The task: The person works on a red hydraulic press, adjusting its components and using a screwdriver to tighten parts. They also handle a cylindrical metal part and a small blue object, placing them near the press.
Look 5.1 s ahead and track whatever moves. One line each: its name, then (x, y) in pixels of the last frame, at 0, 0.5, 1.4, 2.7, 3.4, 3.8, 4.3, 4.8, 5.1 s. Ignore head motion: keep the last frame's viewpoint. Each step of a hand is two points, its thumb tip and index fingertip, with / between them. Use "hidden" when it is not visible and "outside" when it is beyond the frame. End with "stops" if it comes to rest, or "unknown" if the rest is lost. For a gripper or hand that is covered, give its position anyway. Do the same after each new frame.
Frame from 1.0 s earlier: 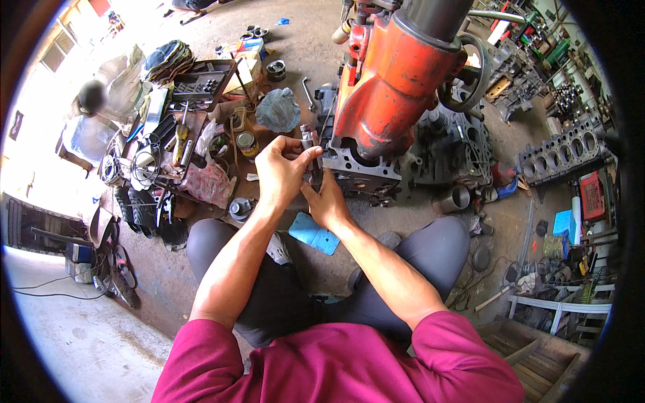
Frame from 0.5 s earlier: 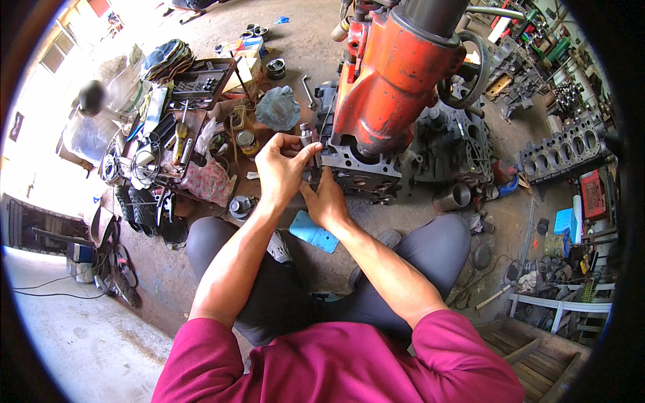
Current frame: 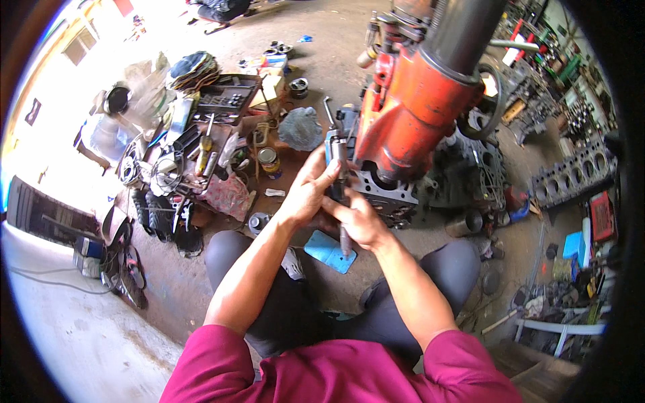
micrometer with black frame: (340, 195) (306, 177) (293, 184) (292, 190) (294, 190) (292, 192) (293, 192) (296, 192) (294, 187)
cylindrical steel tool holder: (332, 147) (285, 130) (269, 135) (268, 138) (269, 139) (268, 140) (269, 139) (273, 139) (269, 135)
left hand: (336, 159)/(335, 142) (263, 130)/(289, 111) (243, 132)/(271, 107) (240, 132)/(274, 104) (241, 132)/(276, 105) (239, 133)/(275, 104) (239, 132)/(276, 104) (242, 133)/(278, 104) (239, 131)/(271, 102)
right hand: (321, 197)/(316, 195) (331, 207)/(322, 225) (316, 230)/(319, 230) (329, 228)/(311, 252) (332, 226)/(310, 251) (331, 231)/(309, 255) (329, 233)/(311, 254) (322, 244)/(319, 247) (325, 238)/(321, 239)

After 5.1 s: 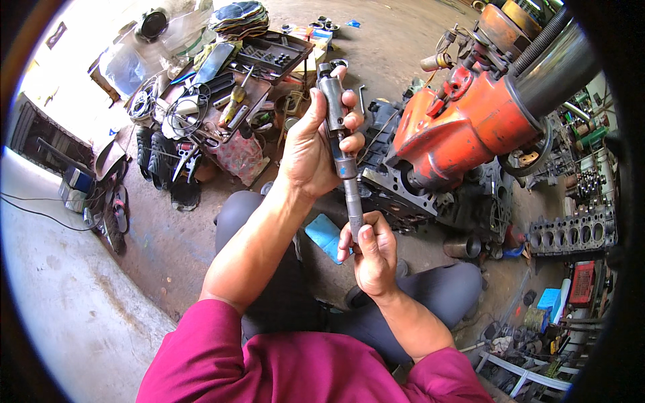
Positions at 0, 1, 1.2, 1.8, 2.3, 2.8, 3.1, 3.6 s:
micrometer with black frame: (346, 166) (344, 164) (344, 166) (344, 169) (339, 161) (280, 144) (284, 144) (283, 137)
cylindrical steel tool holder: (333, 103) (330, 99) (329, 99) (329, 100) (323, 92) (252, 92) (257, 91) (256, 88)
left hand: (304, 87)/(343, 70) (300, 84)/(344, 68) (297, 83)/(341, 67) (296, 84)/(345, 67) (286, 80)/(321, 56) (219, 85)/(261, 53) (222, 83)/(266, 53) (222, 81)/(260, 50)
right hand: (362, 228)/(353, 227) (377, 216)/(345, 239) (377, 215)/(346, 242) (374, 219)/(345, 246) (335, 162)/(334, 165) (252, 90)/(251, 87) (248, 81)/(248, 79) (269, 59)/(270, 62)

